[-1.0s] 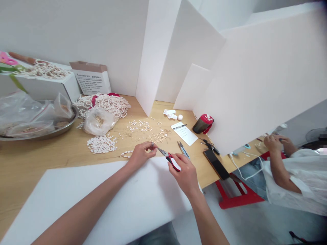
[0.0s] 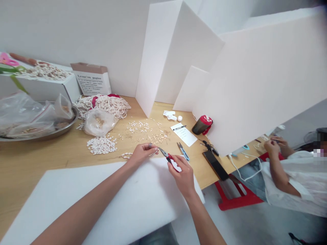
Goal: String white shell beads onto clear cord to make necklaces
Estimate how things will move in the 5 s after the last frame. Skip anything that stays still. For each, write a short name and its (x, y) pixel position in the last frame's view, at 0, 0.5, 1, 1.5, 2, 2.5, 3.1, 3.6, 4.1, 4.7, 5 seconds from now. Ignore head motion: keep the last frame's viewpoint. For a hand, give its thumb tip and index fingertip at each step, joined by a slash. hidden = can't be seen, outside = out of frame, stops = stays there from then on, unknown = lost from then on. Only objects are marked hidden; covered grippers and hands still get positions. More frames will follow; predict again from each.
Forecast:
red and black needle-nose pliers: (168, 158) (168, 158) (169, 158) (170, 158) (172, 157) (170, 164) stops
white shell bead necklace: (128, 156) (129, 156) (128, 156) (129, 156) (128, 156) (129, 157) (131, 156) (131, 154) (130, 156) (132, 157) (135, 158)
left hand: (159, 148)/(158, 150) (158, 148)/(158, 148) (159, 150)/(160, 149) (159, 149)/(159, 149) (158, 146)/(157, 147) (160, 149)/(159, 149) (157, 151)/(157, 153) (157, 150)/(157, 152) (156, 149)/(157, 151) (158, 153)/(158, 156) (162, 160)/(163, 163)
right hand: (172, 163)/(170, 155) (171, 164)/(169, 155) (172, 164)/(169, 156) (172, 164)/(170, 156) (174, 163)/(173, 155) (173, 161)/(169, 157) (158, 138)/(155, 137) (147, 128)/(144, 128) (143, 127)/(140, 127) (135, 135)/(131, 135) (139, 135)/(136, 136)

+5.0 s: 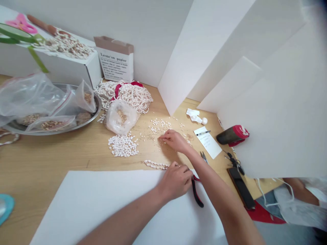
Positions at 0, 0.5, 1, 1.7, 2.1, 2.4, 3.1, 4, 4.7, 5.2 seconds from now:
left hand: (189, 177)/(189, 180) (189, 171)/(187, 176) (188, 167)/(184, 173) (188, 164)/(189, 166) (190, 167)/(191, 168) (189, 167)/(189, 168) (188, 165)/(186, 163) stops
right hand: (163, 139)/(159, 138) (178, 146)/(176, 147) (176, 149)/(174, 149) (177, 149)/(175, 148) (178, 149)/(177, 148) (176, 148)/(176, 143) (177, 149)/(178, 147) (195, 161)/(192, 160) (192, 161)/(189, 161) (191, 161)/(189, 162)

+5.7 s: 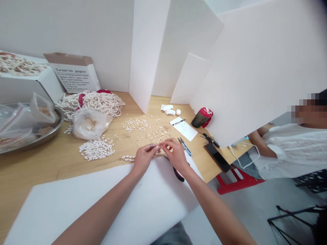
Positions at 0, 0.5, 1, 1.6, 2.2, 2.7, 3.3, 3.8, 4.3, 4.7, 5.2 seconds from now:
red and black needle-nose pliers: (175, 169) (175, 169) (175, 169) (175, 169) (172, 161) (187, 159) (194, 154) (194, 156) (196, 158) (196, 157) (196, 155)
white shell bead necklace: (130, 159) (131, 159) (130, 159) (131, 159) (129, 159) (154, 153) (154, 157) hidden hidden hidden hidden
left hand: (159, 147)/(160, 147) (160, 148)/(160, 149) (161, 149)/(161, 150) (161, 151)/(163, 152) (162, 148)/(161, 148) (162, 142)/(162, 144) (166, 143)/(165, 146) (168, 143)/(166, 145) (170, 146)/(167, 148) (169, 148)/(168, 150) (170, 150)/(168, 150)
right hand: (163, 146)/(159, 144) (162, 146)/(159, 146) (162, 147)/(162, 148) (164, 148)/(164, 150) (171, 170)/(174, 158) (189, 168)/(187, 157) (195, 163)/(195, 147) (198, 164)/(196, 150) (200, 166)/(199, 152) (202, 167)/(198, 153) (204, 163)/(197, 151)

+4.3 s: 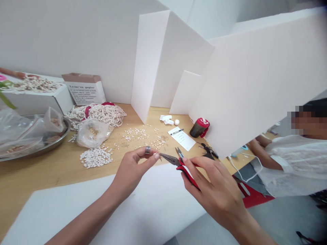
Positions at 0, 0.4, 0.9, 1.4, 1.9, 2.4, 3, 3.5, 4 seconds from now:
red and black needle-nose pliers: (181, 165) (181, 164) (182, 162) (186, 163) (184, 166) (185, 167) (186, 169) (186, 171) (186, 171)
left hand: (160, 155)/(158, 156) (160, 157)/(159, 158) (161, 158)/(160, 158) (165, 160)/(165, 159) (165, 164)/(164, 163) (164, 163)/(166, 164) (167, 163)/(167, 164) (167, 163)/(168, 161) (166, 163)/(168, 160)
right hand: (188, 175)/(185, 160) (190, 175)/(184, 162) (192, 172)/(185, 160) (192, 172)/(184, 159) (191, 174)/(183, 164) (193, 175)/(183, 165) (192, 179)/(186, 164) (192, 181)/(188, 164) (190, 181)/(185, 164)

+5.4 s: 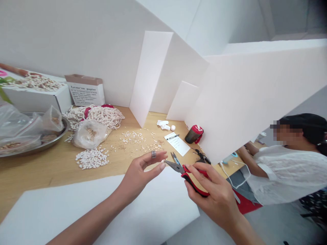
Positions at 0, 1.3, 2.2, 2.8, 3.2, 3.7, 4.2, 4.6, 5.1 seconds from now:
left hand: (165, 164)/(165, 153) (162, 165)/(162, 165) (163, 169)/(164, 169) (164, 167)/(164, 169) (164, 167)/(163, 168) (163, 167)/(164, 168) stops
right hand: (192, 181)/(187, 166) (186, 185)/(182, 169) (189, 189)/(185, 171) (193, 187)/(189, 170) (189, 185)/(186, 167) (189, 185)/(186, 168) (190, 183)/(185, 168) stops

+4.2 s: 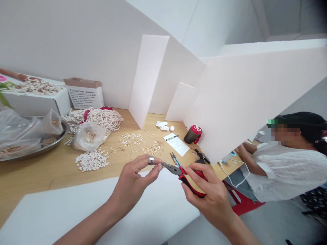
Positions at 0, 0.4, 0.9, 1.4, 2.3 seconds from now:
red and black needle-nose pliers: (181, 174) (182, 173) (182, 172) (173, 168) (160, 181)
white shell bead necklace: hidden hidden hidden (148, 175) (126, 162)
left hand: (159, 166)/(162, 165) (159, 166)/(162, 165) (161, 165)/(163, 166) (154, 154)/(155, 155) (106, 130)/(108, 130)
right hand: (188, 182)/(183, 168) (188, 181)/(183, 167) (189, 181)/(183, 167) (175, 176)/(174, 166) (144, 189)/(137, 191)

